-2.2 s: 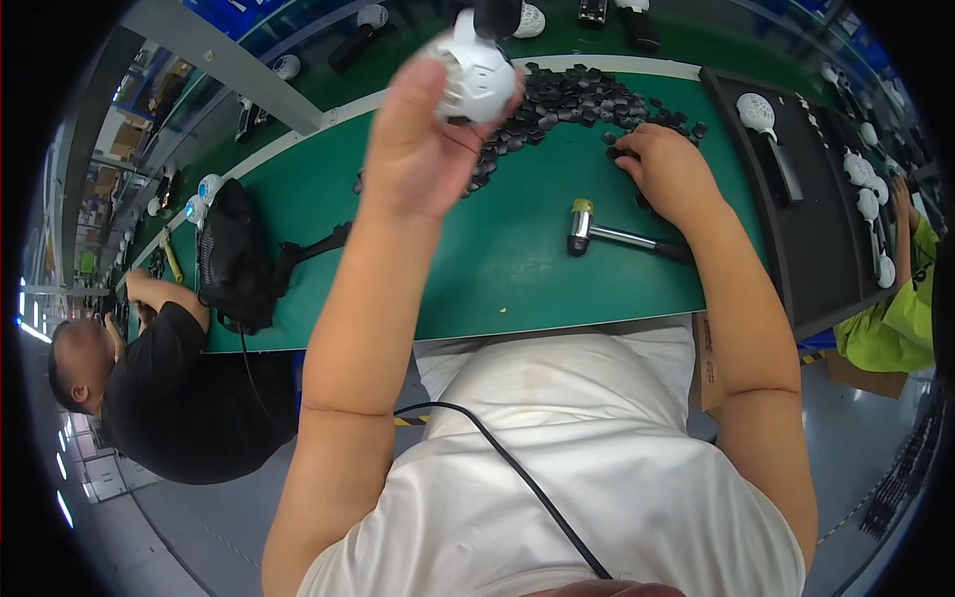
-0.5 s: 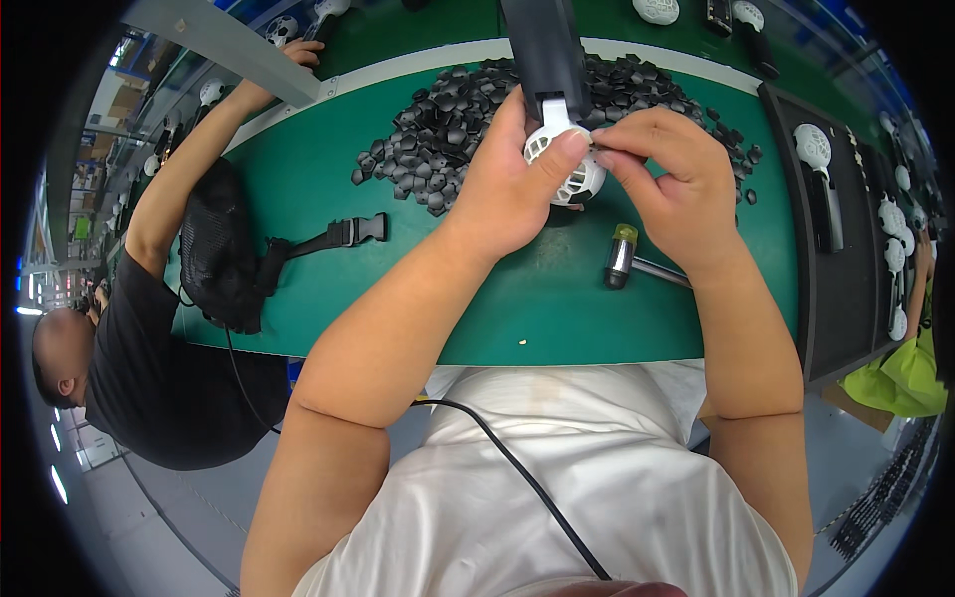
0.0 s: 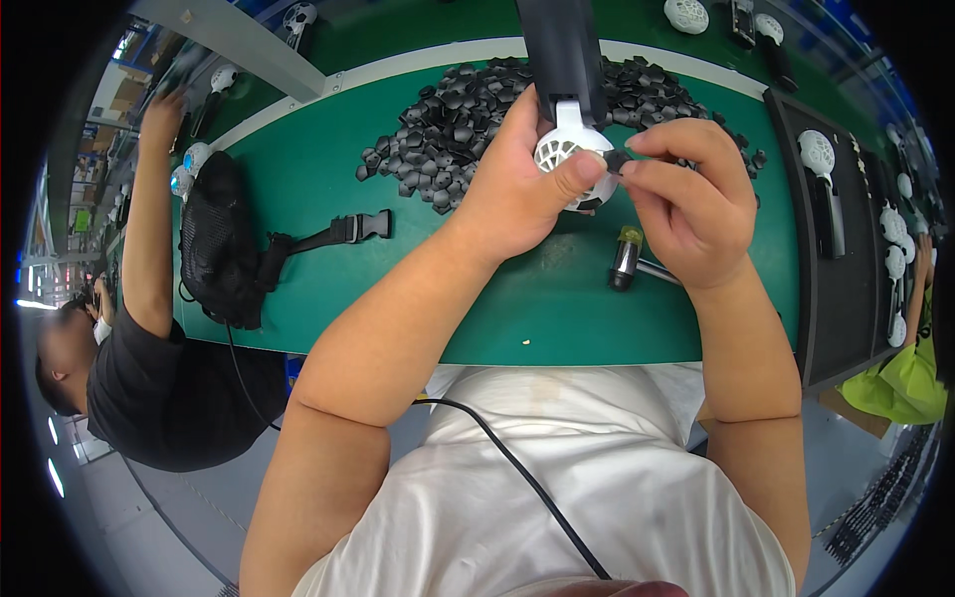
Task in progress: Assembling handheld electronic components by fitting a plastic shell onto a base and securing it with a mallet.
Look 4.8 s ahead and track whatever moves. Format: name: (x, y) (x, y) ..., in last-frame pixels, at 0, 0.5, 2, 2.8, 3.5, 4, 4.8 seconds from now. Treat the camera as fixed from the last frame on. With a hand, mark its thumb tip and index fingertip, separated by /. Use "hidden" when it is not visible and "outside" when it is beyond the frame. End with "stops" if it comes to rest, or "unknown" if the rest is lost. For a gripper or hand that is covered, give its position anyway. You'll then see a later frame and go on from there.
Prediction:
soccer-ball handheld fan with black handle: (569, 107) (551, 101) (566, 108) (555, 105) (553, 102) (564, 109) (541, 90)
small black pentagon piece: (615, 160) (603, 156) (599, 158) (593, 150) (610, 172) (598, 160) (580, 135)
left hand: (607, 158)/(581, 98) (567, 136)/(564, 86) (583, 136)/(576, 98) (579, 132)/(563, 94) (565, 111)/(568, 92) (590, 139)/(575, 91) (567, 128)/(570, 80)
right hand: (627, 168)/(626, 165) (617, 166)/(614, 156) (611, 164)/(614, 162) (602, 168)/(607, 165) (622, 181)/(632, 179) (608, 160)/(611, 169) (668, 281)/(665, 256)

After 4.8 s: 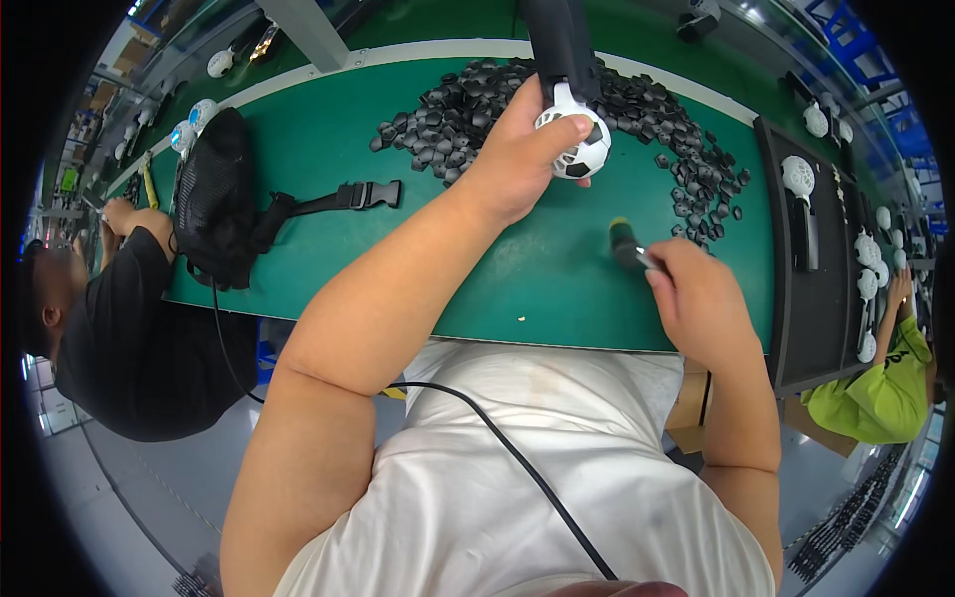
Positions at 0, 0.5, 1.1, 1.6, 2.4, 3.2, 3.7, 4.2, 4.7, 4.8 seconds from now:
soccer-ball handheld fan with black handle: (564, 90) (567, 96) (568, 82) (553, 72) (570, 63) (563, 76) (641, 38) (686, 25) stops
soccer-ball handheld fan with black handle: (803, 209) (803, 209) (803, 209) (803, 209) (803, 209) (803, 209) (803, 209) (792, 177) (774, 137) (662, 124)
yellow-tipped mallet with black grip: (654, 264) (645, 187) (724, 196) (797, 282) (804, 314) (595, 248) (606, 221) (617, 219) (597, 259) (597, 259)
small black pentagon piece: (592, 133) (592, 137) (592, 115) (581, 116) (594, 114) hidden hidden hidden hidden hidden
left hand: (584, 124)/(588, 85) (589, 125)/(595, 85) (549, 66)/(579, 70) (537, 63)/(570, 62) (550, 60)/(580, 56) (580, 111)/(570, 80) (603, 180)/(595, 117) (584, 249)/(592, 223) (619, 202)/(618, 159) (595, 126)/(601, 104)
right hand: (657, 274)/(656, 252) (662, 198)/(649, 170) (678, 246)/(662, 236) (716, 260)/(688, 250) (717, 263)/(698, 264) (629, 246)/(646, 221) (664, 21)/(669, 7) (777, 132)/(798, 106) (779, 164)/(772, 144) (698, 159)/(665, 132)

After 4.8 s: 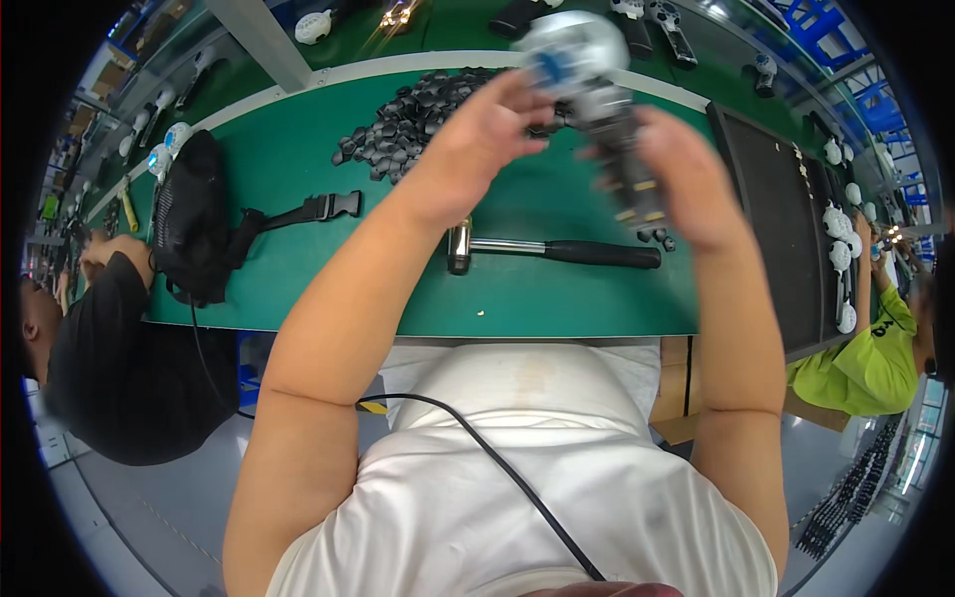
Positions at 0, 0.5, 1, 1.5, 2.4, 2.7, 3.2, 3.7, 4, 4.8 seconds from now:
soccer-ball handheld fan with black handle: (600, 112) (493, 151) (492, 160) (480, 143) (499, 149) (505, 163) (486, 158) (477, 140) (491, 157) (495, 160)
yellow-tipped mallet with black grip: (549, 249) (549, 249) (549, 249) (549, 249) (549, 249) (549, 249) (549, 249) (635, 246) (703, 174) (591, 267)
small black pentagon piece: hidden hidden (540, 154) (559, 123) (551, 120) (538, 124) (505, 96) (481, 69) (505, 88) hidden
left hand: (532, 119)/(543, 101) (491, 72)/(505, 93) (493, 88)/(510, 95) (496, 88)/(506, 93) (509, 96)/(509, 69) (511, 100)/(517, 80) (510, 92)/(504, 88) (458, 60)/(479, 78) (469, 66)/(502, 92) (516, 87)/(500, 80)
right hand: (641, 143)/(609, 122) (551, 143)/(546, 126) (558, 154)/(553, 150) (579, 134)/(581, 125) (560, 124)/(555, 126) (543, 131)/(541, 141) (531, 167)/(541, 169) (642, 281)/(633, 259) (635, 205)/(622, 196) (609, 233)/(610, 226)

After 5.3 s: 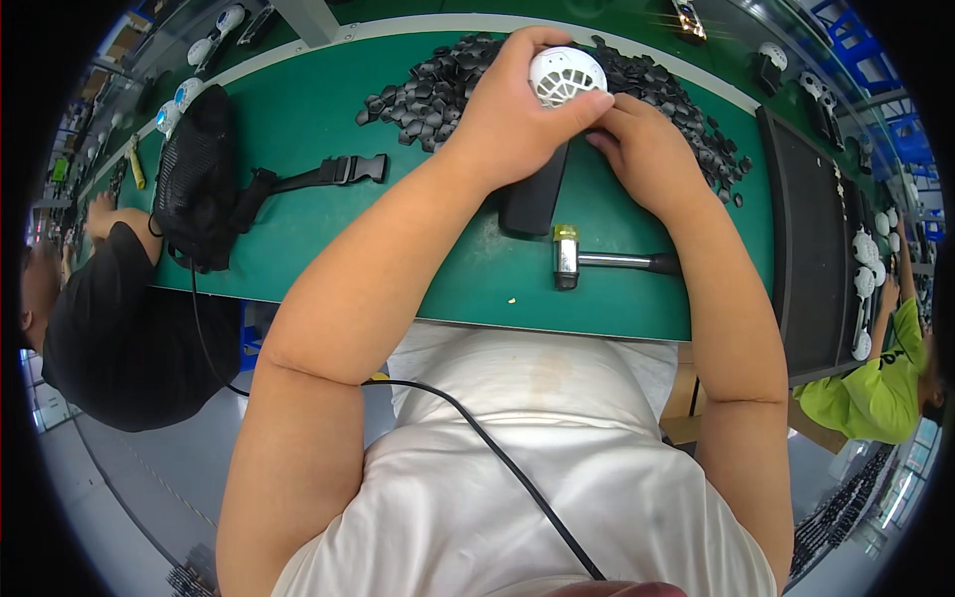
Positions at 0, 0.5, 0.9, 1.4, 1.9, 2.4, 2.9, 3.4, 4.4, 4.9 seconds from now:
soccer-ball handheld fan with black handle: (548, 142) (549, 146) (556, 151) (543, 171) (544, 160) (549, 165) (557, 168) (538, 157) (555, 159) (559, 166)
yellow-tipped mallet with black grip: (627, 261) (627, 261) (627, 261) (627, 261) (636, 263) (733, 173) (795, 274) (620, 240) (642, 265) (642, 265)
small black pentagon piece: hidden hidden (634, 116) (614, 131) (599, 106) (598, 103) (607, 115) (578, 96) (609, 111) (617, 122)
left hand: (594, 101)/(564, 46) (598, 109)/(575, 61) (603, 134)/(592, 74) (599, 151)/(598, 101) (587, 124)/(592, 86) (588, 124)/(604, 89) (577, 60)/(602, 89) (569, 52)/(576, 76) (599, 151)/(592, 79) (603, 161)/(594, 90)
right hand: (599, 134)/(598, 127) (605, 128)/(603, 123) (640, 108)/(638, 106) (616, 128)/(622, 133) (626, 270)/(633, 247) (734, 228)/(718, 205) (759, 249)/(732, 222) (620, 236)/(642, 239) (670, 146)/(669, 135) (673, 144)/(674, 138)

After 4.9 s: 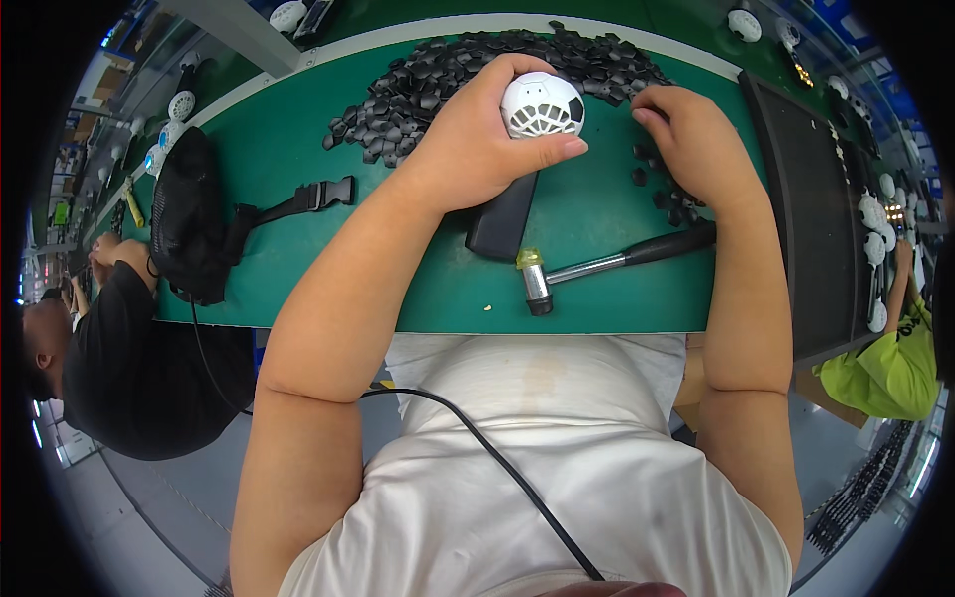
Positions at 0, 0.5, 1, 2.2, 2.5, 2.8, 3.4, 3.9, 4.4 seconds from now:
soccer-ball handheld fan with black handle: (521, 164) (519, 166) (519, 167) (535, 188) (533, 189) (518, 169) (519, 165) (520, 162) (547, 203)
yellow-tipped mallet with black grip: (618, 260) (618, 260) (618, 260) (618, 260) (618, 260) (619, 270) (633, 132) (698, 174) (647, 190)
small black pentagon piece: hidden (636, 175) (613, 126) (588, 147) (580, 150) (558, 107) (552, 110) (554, 115) (576, 183)
left hand: (566, 152)/(548, 79) (570, 157)/(546, 87) (568, 156)/(541, 87) (581, 177)/(568, 128) (572, 167)/(568, 131) (561, 129)/(548, 96) (572, 151)/(542, 93) (572, 156)/(540, 87) (568, 211)/(573, 141)
right hand: (646, 123)/(646, 117) (649, 172)/(644, 157) (624, 134)/(628, 136) (603, 153)/(609, 149) (617, 175)/(619, 161) (628, 263)/(617, 247) (674, 169)/(653, 131) (681, 202)/(666, 174) (662, 205)/(663, 197)

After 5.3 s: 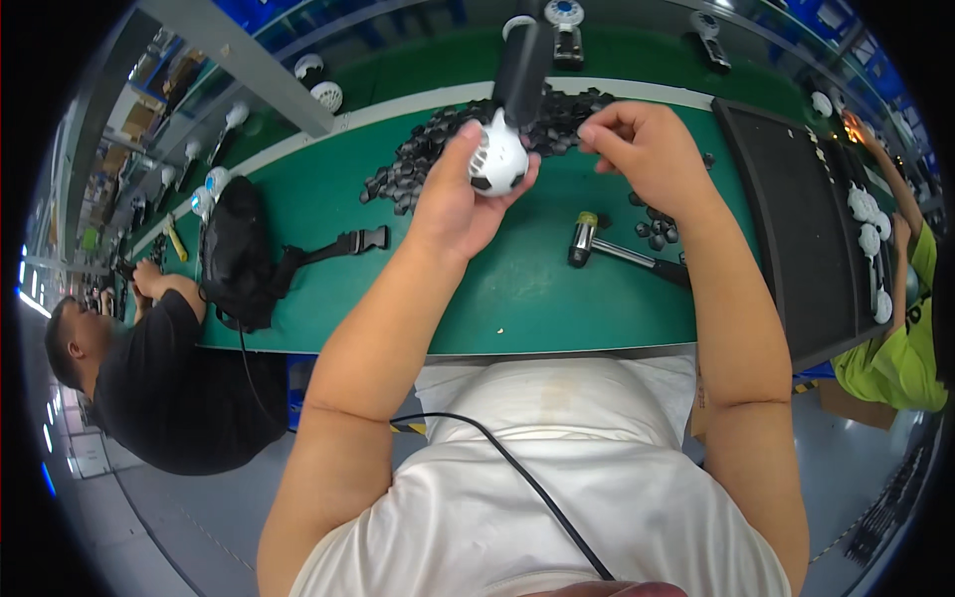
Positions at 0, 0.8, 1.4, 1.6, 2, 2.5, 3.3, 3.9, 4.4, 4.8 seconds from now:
soccer-ball handheld fan with black handle: (509, 116) (530, 125) (532, 131) (534, 131) (525, 125) (532, 117) (598, 96) (687, 46) stops
yellow-tipped mallet with black grip: (636, 258) (636, 258) (636, 258) (636, 258) (636, 258) (740, 198) (611, 280) (611, 280) (611, 280) (619, 290)
small black pentagon piece: (575, 139) (567, 139) (568, 154) (563, 162) (548, 150) (535, 143) hidden hidden hidden hidden
left hand: (475, 126)/(503, 124) (526, 139)/(540, 125) (543, 152)/(537, 124) (547, 154)/(540, 126) (542, 143)/(542, 129) (496, 112)/(541, 125) (566, 158)/(546, 141) (545, 177)/(524, 123) (555, 222)/(565, 193) (590, 273)/(600, 255)
right hand: (597, 149)/(599, 150) (589, 157)/(587, 148) (578, 157)/(578, 154) (568, 164)/(570, 169) (581, 179)/(591, 181) (687, 197)/(669, 180) (609, 191)/(606, 159) (635, 54)/(643, 19) (859, 251)/(874, 249) (864, 241)/(882, 225)

